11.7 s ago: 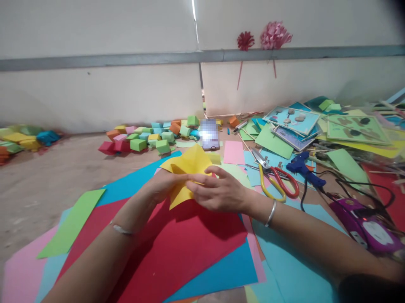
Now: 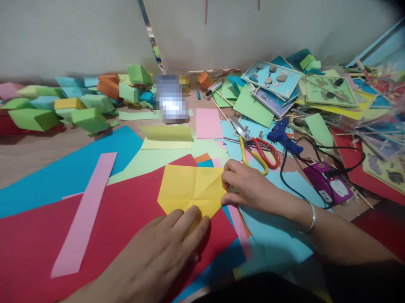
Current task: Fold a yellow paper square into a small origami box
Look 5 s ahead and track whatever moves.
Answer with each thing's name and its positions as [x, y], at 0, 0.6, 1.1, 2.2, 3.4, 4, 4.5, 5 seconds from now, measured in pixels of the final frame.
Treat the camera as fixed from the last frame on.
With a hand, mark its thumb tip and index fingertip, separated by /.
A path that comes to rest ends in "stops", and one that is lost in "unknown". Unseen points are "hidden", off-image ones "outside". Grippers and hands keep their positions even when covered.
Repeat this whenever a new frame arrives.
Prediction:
yellow origami paper: [193, 194] [197, 184] [193, 185] [195, 183] stops
left hand: [186, 245]/[207, 231] [165, 219]/[190, 200] [178, 266]/[200, 227] [176, 254]/[206, 226] [183, 223]/[206, 219] [179, 225]/[207, 215] [192, 226]/[203, 207] [178, 233]/[207, 212]
right hand: [220, 197]/[228, 189] [223, 184]/[214, 189] [215, 204]/[212, 203] [200, 192]/[213, 192] [211, 196]/[219, 186] [223, 187]/[228, 188] [221, 190]/[226, 191] [221, 189]/[226, 191]

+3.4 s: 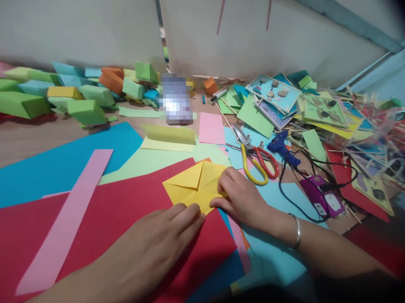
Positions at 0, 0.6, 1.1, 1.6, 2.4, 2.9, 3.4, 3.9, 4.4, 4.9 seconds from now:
yellow origami paper: [197, 188] [198, 187] [196, 188] [198, 189] [199, 182] [203, 191] [214, 190] [212, 188] stops
left hand: [182, 231]/[204, 227] [178, 233]/[205, 223] [189, 235]/[200, 214] [176, 242]/[207, 220] [181, 206]/[187, 214] [179, 201]/[185, 194] [186, 190]/[196, 190] [205, 222]/[212, 215] [195, 229]/[212, 217] [197, 235]/[212, 225]
right hand: [210, 202]/[219, 192] [223, 194]/[228, 195] [220, 197]/[226, 199] [221, 196]/[226, 198] [231, 170]/[221, 173] [235, 192]/[232, 201] [241, 196]/[242, 208] [231, 205]/[234, 205] [220, 191]/[229, 191] [221, 194]/[230, 191]

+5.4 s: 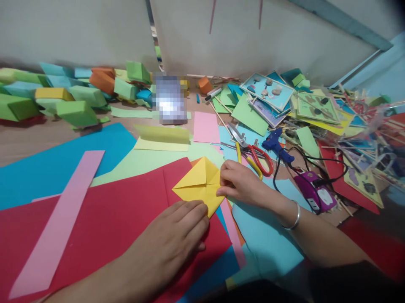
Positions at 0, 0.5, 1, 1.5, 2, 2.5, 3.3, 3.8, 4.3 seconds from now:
left hand: [204, 230]/[208, 226] [199, 236]/[209, 225] [199, 230]/[207, 226] [197, 222]/[210, 220] [196, 222]/[209, 221] [203, 226]/[215, 214] [204, 226]/[214, 214] stops
right hand: [216, 192]/[225, 189] [214, 189]/[224, 189] [215, 187]/[222, 189] [214, 189]/[223, 189] [215, 189]/[224, 189] [215, 187]/[221, 187] [213, 201]/[221, 184] [225, 192]/[232, 176] [222, 195]/[229, 189]

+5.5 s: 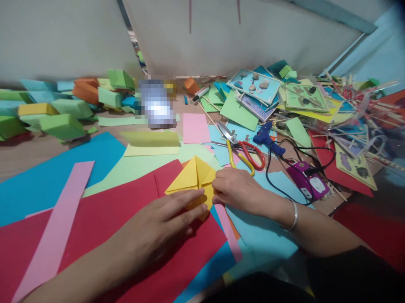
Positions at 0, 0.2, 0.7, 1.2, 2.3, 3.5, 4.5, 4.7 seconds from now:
yellow origami paper: [197, 183] [198, 185] [194, 179] [190, 185] [193, 190] [138, 143] [148, 142] [141, 140]
left hand: [189, 221]/[206, 209] [192, 213]/[191, 203] [196, 215]/[191, 209] [173, 200]/[178, 208] [182, 191]/[181, 179] [127, 150]/[122, 141] [131, 153]/[118, 140] [126, 151]/[116, 143]
right hand: [212, 197]/[219, 194] [215, 192]/[213, 186] [209, 185]/[204, 180] [205, 196]/[205, 200] [210, 188]/[208, 181] [160, 145]/[165, 147] [166, 142]/[172, 150] [161, 143]/[171, 149]

